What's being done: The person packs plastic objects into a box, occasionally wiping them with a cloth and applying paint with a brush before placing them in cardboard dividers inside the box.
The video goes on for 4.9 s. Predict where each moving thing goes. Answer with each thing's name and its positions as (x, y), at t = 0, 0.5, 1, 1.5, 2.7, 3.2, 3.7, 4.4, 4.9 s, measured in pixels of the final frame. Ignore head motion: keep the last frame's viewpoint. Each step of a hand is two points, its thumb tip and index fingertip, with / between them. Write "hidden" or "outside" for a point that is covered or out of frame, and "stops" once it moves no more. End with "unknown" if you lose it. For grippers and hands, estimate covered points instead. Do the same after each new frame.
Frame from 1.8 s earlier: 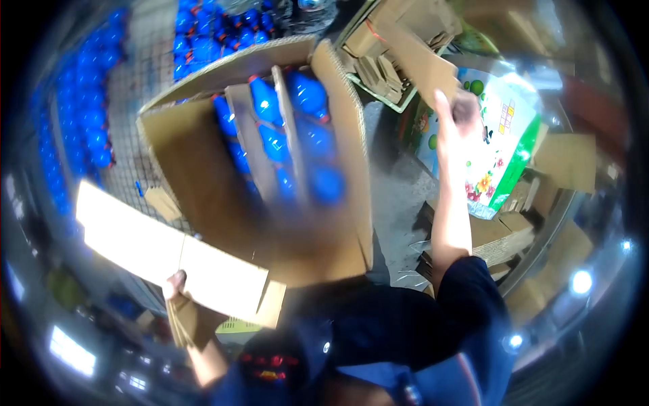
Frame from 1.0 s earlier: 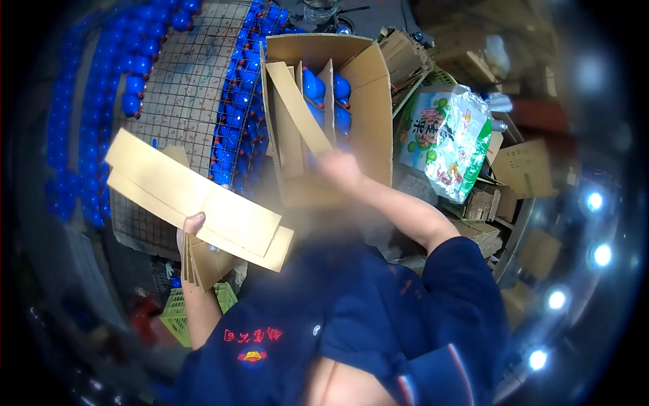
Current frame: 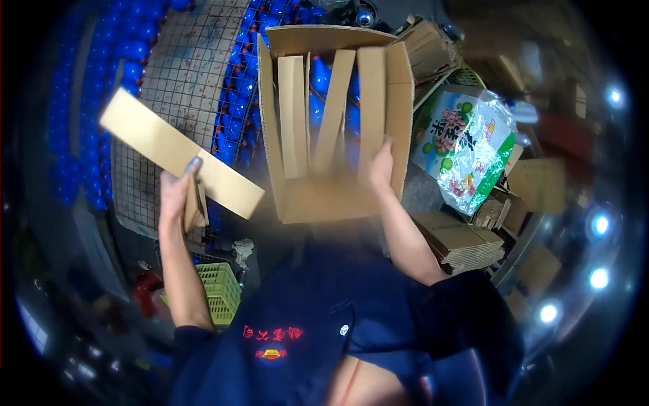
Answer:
long cardboard strip: (372, 112) (354, 95) stops
long cardboard strip: (180, 154) (219, 95) stops
stack of small cardboard pieces: (196, 206) (190, 166) (177, 129) (157, 153) (185, 224) (219, 261) (164, 131) (147, 109) (186, 201)
blue pot with red rims: hidden hidden hidden (148, 112) (304, 131) (296, 144) (291, 152) stops
blue pot with red rims: hidden hidden hidden hidden (183, 153) (226, 179) (317, 144) hidden hidden
blue pot with red rims: hidden hidden hidden hidden hidden (134, 54) (134, 54) (145, 69) (203, 119)
left hand: (197, 161)/(195, 161) (188, 137)/(189, 134) (157, 114)/(150, 123) (148, 124)/(160, 129) (185, 178)/(194, 187) (235, 211)/(242, 224) (154, 100)/(157, 107) (137, 82)/(141, 86) (178, 149)/(193, 167)
right hand: (374, 153)/(382, 135) (325, 148)/(320, 133) (326, 88)/(323, 78) (170, 85)/(176, 86) (312, 93)/(305, 94) (283, 138)/(286, 133) (321, 144)/(325, 140) (327, 151)/(328, 141) (314, 121)/(316, 112)

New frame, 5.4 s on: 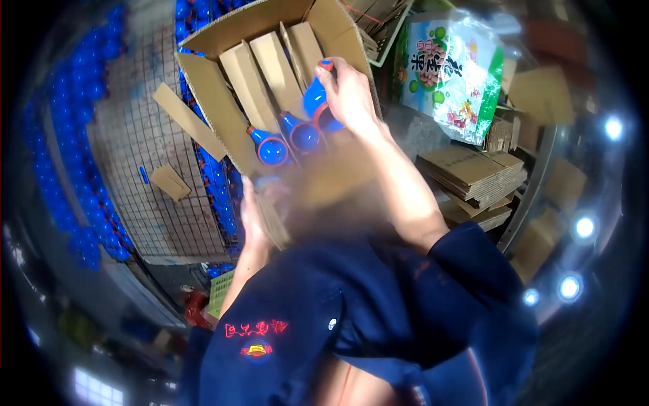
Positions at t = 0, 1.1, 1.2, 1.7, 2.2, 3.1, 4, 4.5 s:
stack of small cardboard pieces: (272, 223) (190, 164) (200, 160) (208, 147) (146, 118) hidden (163, 208) (180, 237)
blue pot with red rims: (322, 99) (334, 111) stops
blue pot with red rims: hidden hidden hidden hidden hidden (185, 100) (158, 107) (250, 81)
blue pot with red rims: hidden hidden hidden hidden hidden hidden (148, 154) (164, 174)
left hand: (245, 180)/(272, 180) (175, 162)/(192, 140) (193, 163)/(195, 147) (196, 145)/(211, 131) (139, 119)/(143, 111) (135, 94)/(147, 98) (157, 173)/(166, 185) (180, 197)/(187, 190)
right hand: (318, 71)/(327, 67) (259, 119)/(257, 110) (240, 113)/(246, 106) (283, 108)/(284, 98) (340, 106)/(334, 85) (188, 57)/(178, 74) (173, 56)/(149, 83) (249, 50)/(250, 50)

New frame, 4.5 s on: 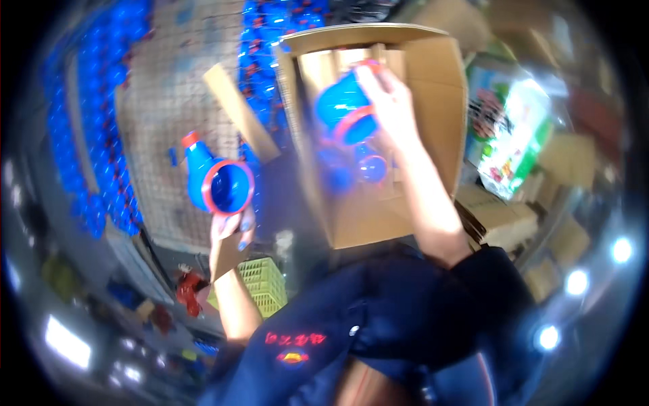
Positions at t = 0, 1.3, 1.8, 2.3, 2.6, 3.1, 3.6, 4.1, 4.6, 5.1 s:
stack of small cardboard pieces: (229, 256) (266, 261) (207, 183) (148, 93) (142, 101) (207, 191) (317, 292) (377, 292) (350, 308) (355, 275)
blue pot with red rims: (348, 107) (328, 129) (328, 129) (328, 129) (328, 129) (328, 129) (328, 129) (328, 129) hidden hidden
blue pot with red rims: (218, 181) (264, 176) (360, 110) hidden hidden hidden hidden (330, 240) hidden hidden
blue pot with red rims: (118, 69) (118, 69) (118, 69) (118, 69) (120, 72) (184, 100) (353, 295) (329, 273) (319, 310) (339, 274)
left hand: (236, 213)/(242, 204) (287, 209)/(283, 196) (201, 146)/(206, 145) (135, 84)/(132, 99) (128, 83)/(139, 89) (196, 147)/(213, 148) (311, 233)/(336, 228) (368, 275)/(363, 256) (335, 302)/(346, 302) (343, 268)/(343, 271)
right hand: (360, 73)/(354, 71) (324, 101)/(305, 102) (356, 94)/(364, 89) (372, 126)/(378, 115) (373, 127)/(381, 117) (355, 106)/(362, 99) (359, 229)/(370, 164) (347, 267)/(338, 245) (304, 279)/(306, 273) (311, 244)/(312, 239)

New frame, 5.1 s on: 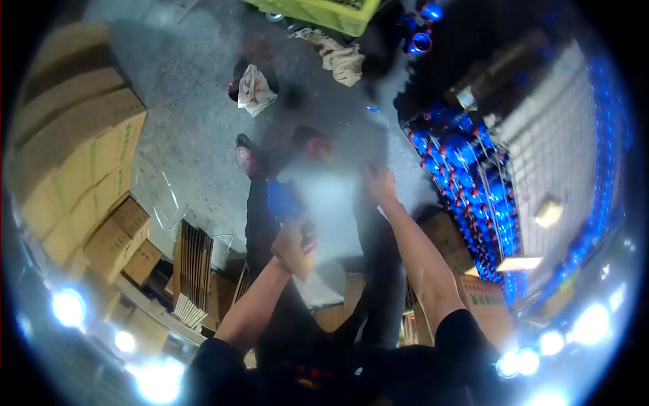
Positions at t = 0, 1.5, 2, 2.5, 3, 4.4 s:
stack of small cardboard pieces: (296, 254) (237, 189) (242, 192) (260, 203) (257, 209) (304, 341)
blue pot with red rims: (283, 200) (228, 159) (227, 157) (252, 149) (250, 168) (385, 301)
stained white cloth: (255, 89) (282, 94) (254, 103) (332, 156) (282, 80) (378, 373)
left hand: (299, 214)/(303, 225) (238, 165)/(240, 172) (240, 166)/(243, 171) (267, 175)/(265, 187) (261, 182)/(262, 195) (352, 321)/(340, 320)
right hand: (366, 167)/(365, 166) (253, 100)/(253, 97) (243, 98)/(242, 91) (329, 151)/(315, 129) (249, 97)/(244, 91) (375, 385)/(386, 396)

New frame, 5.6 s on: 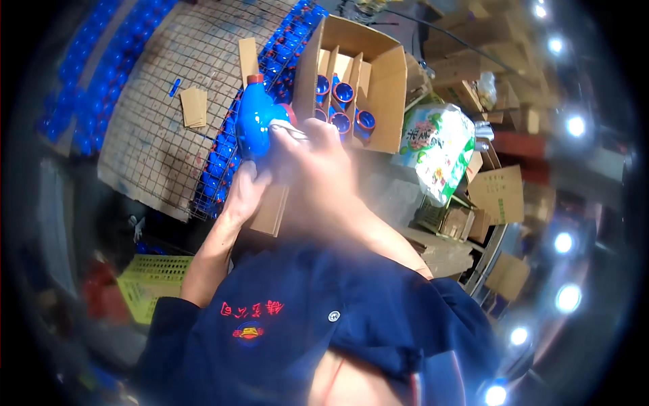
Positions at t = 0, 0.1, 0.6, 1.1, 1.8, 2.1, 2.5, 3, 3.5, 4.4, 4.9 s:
stack of small cardboard pieces: (270, 209) (266, 208) (261, 195) (232, 172) (282, 155) (321, 142) (328, 143) (306, 124) (298, 117) (319, 102) (358, 88)
blue pot with red rims: (262, 120) (273, 116) (281, 112) (266, 119) (303, 110) (317, 94) (328, 88) (322, 82) (320, 79) (315, 58) (332, 49)
stained white cloth: (289, 133) (278, 156) (331, 120) (352, 161) (312, 136) (337, 114) (342, 98) (376, 90) (376, 104) (432, 92) (424, 92)
left hand: (266, 173)/(266, 169) (275, 165)/(281, 161) (275, 156)/(268, 152) (238, 143)/(230, 127) (279, 126)/(278, 112) (305, 115)/(302, 97) (332, 108)/(320, 94) (303, 91)/(297, 69) (300, 90)/(292, 64) (317, 70)/(305, 61) (338, 62)/(325, 52)
right hand: (290, 160)/(277, 131) (292, 175)/(273, 154) (325, 121)/(327, 91) (359, 163)/(359, 135) (342, 128)/(348, 97) (371, 105)/(375, 77) (377, 96)/(379, 73) (403, 77)/(404, 58) (399, 79)/(397, 76) (451, 65)/(454, 63) (384, 25)/(378, 28)

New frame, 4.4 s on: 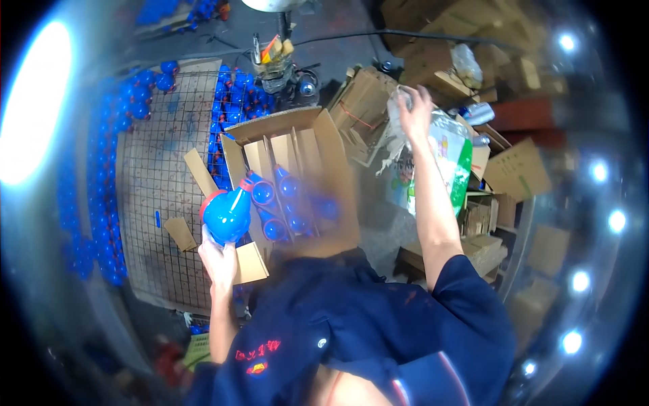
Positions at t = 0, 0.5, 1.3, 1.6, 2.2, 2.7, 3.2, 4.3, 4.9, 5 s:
stack of small cardboard pieces: (248, 264) (281, 225) (265, 268) (253, 280) (248, 287) (241, 289) (240, 293) (232, 286) (246, 289) (247, 289)
blue pot with red rims: (227, 213) (241, 186) (238, 219) (234, 233) (235, 240) (219, 242) (225, 247) (207, 241) (228, 243) (228, 243)
stained white cloth: (396, 122) (385, 132) (362, 153) stops
long thin metal blade: hidden hidden (363, 216) (287, 185) (235, 201) (226, 205) (218, 209) (280, 209) (218, 206) (219, 206)
left hand: (233, 230)/(220, 222) (251, 202)/(234, 198) (235, 241)/(222, 237) (225, 258)/(211, 251) (220, 268)/(204, 254) (213, 268)/(196, 258) (212, 274)/(198, 261) (202, 267)/(185, 258) (218, 269)/(203, 260) (219, 269)/(204, 260)
right hand: (399, 97)/(405, 88) (313, 61)/(309, 66) (365, 194)/(346, 204) (323, 222)/(309, 224) (273, 238)/(276, 233) (313, 263)/(308, 260) (257, 244)/(257, 238) (309, 253)/(305, 247) (260, 238)/(260, 233) (259, 237)/(260, 232)

